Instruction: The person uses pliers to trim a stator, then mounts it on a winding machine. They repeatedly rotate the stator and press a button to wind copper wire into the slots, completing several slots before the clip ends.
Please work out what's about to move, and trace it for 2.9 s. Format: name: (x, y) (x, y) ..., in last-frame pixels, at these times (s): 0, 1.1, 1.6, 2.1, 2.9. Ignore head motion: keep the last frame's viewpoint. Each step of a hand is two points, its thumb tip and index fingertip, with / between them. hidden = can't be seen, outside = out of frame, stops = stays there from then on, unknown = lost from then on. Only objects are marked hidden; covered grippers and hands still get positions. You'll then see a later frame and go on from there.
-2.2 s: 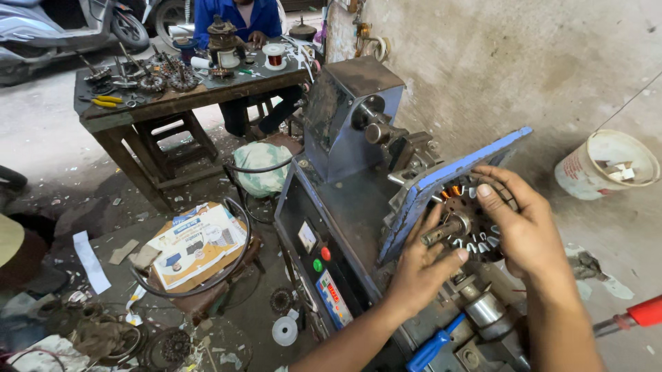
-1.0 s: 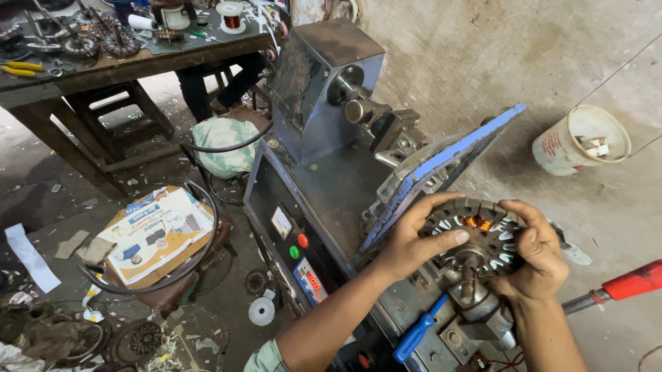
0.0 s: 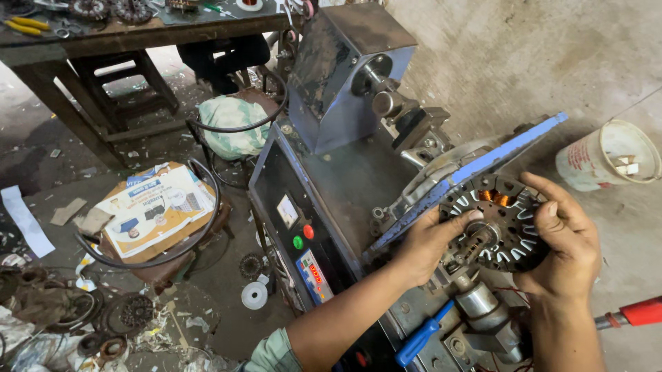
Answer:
round slotted stator with shaft and copper coils: (490, 224) (493, 210) (482, 210) (482, 213) (475, 211)
left hand: (473, 215)/(478, 205) (461, 208)/(477, 202) (394, 260)/(403, 250) (306, 249)/(288, 223) (289, 233)/(286, 219)
right hand: (548, 200)/(527, 179) (523, 180)/(518, 159) (513, 182)/(510, 160) (511, 180)/(509, 158) (500, 180)/(499, 159)

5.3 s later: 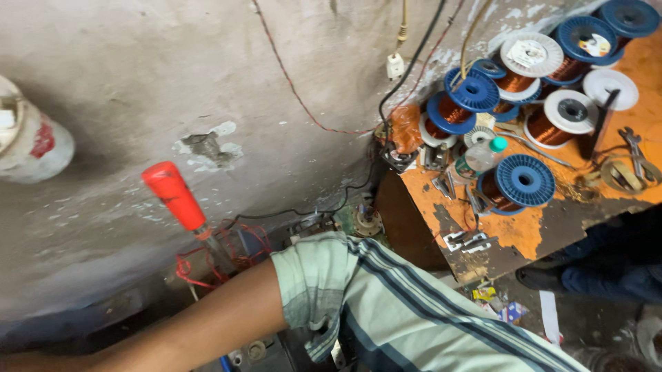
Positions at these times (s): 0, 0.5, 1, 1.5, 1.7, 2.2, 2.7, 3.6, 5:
round slotted stator with shaft and copper coils: hidden hidden (81, 343) (81, 324) (84, 316) (95, 310) (106, 297) (105, 299) (99, 306)
left hand: (319, 252)/(318, 233) (111, 362)/(109, 315) (60, 371)/(55, 328) (55, 352)/(61, 295) (72, 341)/(72, 285) (85, 326)/(83, 281) (106, 305)/(101, 276) (101, 305)/(99, 277) (90, 321)/(92, 275)

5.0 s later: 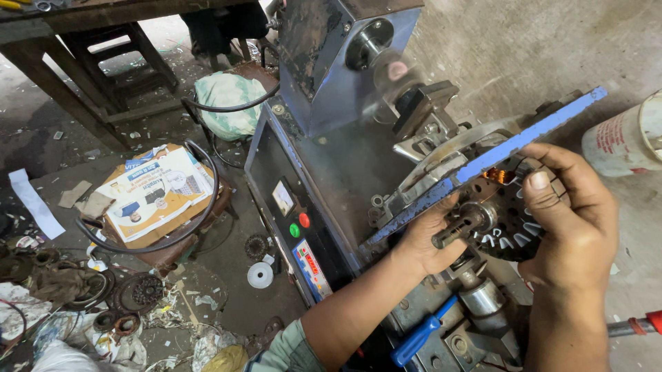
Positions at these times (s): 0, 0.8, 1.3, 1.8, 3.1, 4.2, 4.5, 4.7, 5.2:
round slotted stator with shaft and copper coils: (493, 211) (494, 211) (492, 211) (492, 213) (493, 207) (495, 206) (494, 213) (493, 206) (492, 198)
left hand: (454, 193)/(477, 183) (456, 190)/(478, 183) (454, 192)/(482, 182) (452, 191)/(473, 184) (454, 195)/(481, 192) (367, 71)/(390, 43) (369, 71)/(386, 50) (368, 68)/(388, 45) (341, 132)/(367, 104)
right hand: (531, 175)/(528, 151) (531, 175)/(528, 149) (530, 177)/(526, 149) (528, 180)/(523, 152) (533, 171)/(528, 146) (532, 173)/(524, 149) (530, 180)/(524, 155) (527, 173)/(520, 151) (522, 164)/(517, 142)

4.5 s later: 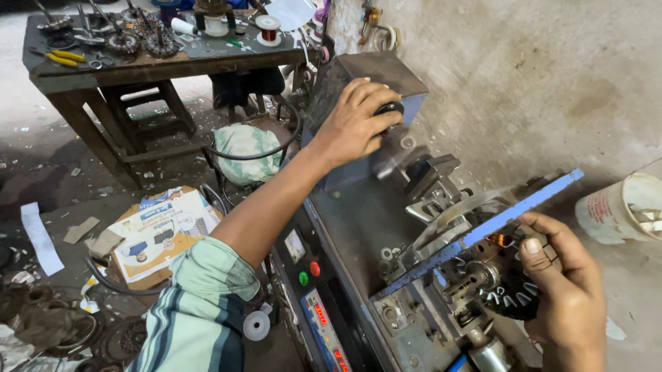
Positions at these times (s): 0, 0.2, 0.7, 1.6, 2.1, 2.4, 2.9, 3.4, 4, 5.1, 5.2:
round slotted stator with shaft and copper coils: (498, 271) (497, 264) (495, 256) (487, 248) (490, 289) (487, 301) (490, 303) (490, 298) (505, 277) stops
left hand: (380, 136)/(396, 121) (379, 134)/(397, 117) (354, 187)/(378, 164) (474, 269)/(451, 223) (462, 284)/(468, 260) (465, 275)/(466, 269) (478, 287)/(473, 281) (480, 292)/(478, 282) (456, 247)/(460, 230) (460, 247)/(469, 236) (455, 245)/(459, 230)
right hand: (529, 241)/(522, 218) (525, 235)/(518, 214) (520, 226)/(515, 205) (517, 215)/(500, 197) (525, 298)/(529, 256) (517, 319)/(524, 270) (526, 313)/(524, 279) (532, 299)/(527, 263) (556, 268)/(547, 234) (566, 266)/(551, 234) (562, 262)/(549, 230)

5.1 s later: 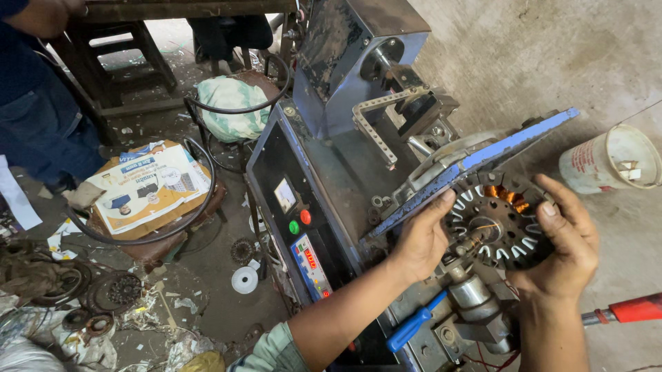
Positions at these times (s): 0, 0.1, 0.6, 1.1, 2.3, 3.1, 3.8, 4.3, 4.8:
round slotted stator with shaft and copper coils: (492, 222) (491, 220) (490, 209) (492, 202) (482, 202) (483, 206) (482, 205) (485, 208) (486, 209)
left hand: (448, 195)/(458, 186) (444, 193)/(449, 180) (438, 201)/(446, 187) (442, 227)/(438, 205) (276, 227)/(273, 214) (291, 233)/(287, 223) (445, 188)/(468, 180) (449, 192)/(470, 188) (449, 192)/(466, 186)
right hand: (546, 210)/(535, 182) (543, 206)/(534, 178) (533, 192)/(530, 162) (528, 178)/(526, 151) (517, 181)/(516, 156) (519, 180)/(517, 155) (514, 179)/(515, 155) (521, 180)/(520, 156) (522, 179)/(521, 154)

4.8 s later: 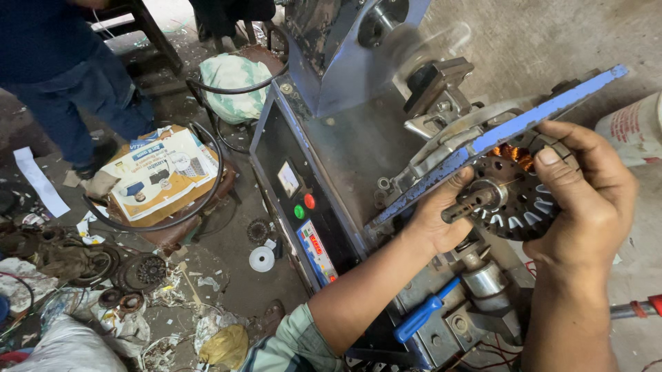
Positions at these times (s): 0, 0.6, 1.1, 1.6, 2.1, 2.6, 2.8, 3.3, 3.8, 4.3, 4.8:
left hand: (463, 170)/(483, 162) (461, 168)/(487, 158) (458, 168)/(481, 161) (464, 168)/(479, 161) (467, 172)/(480, 168) (470, 176)/(483, 171) (474, 180)/(482, 171) (468, 177)/(482, 174) stops

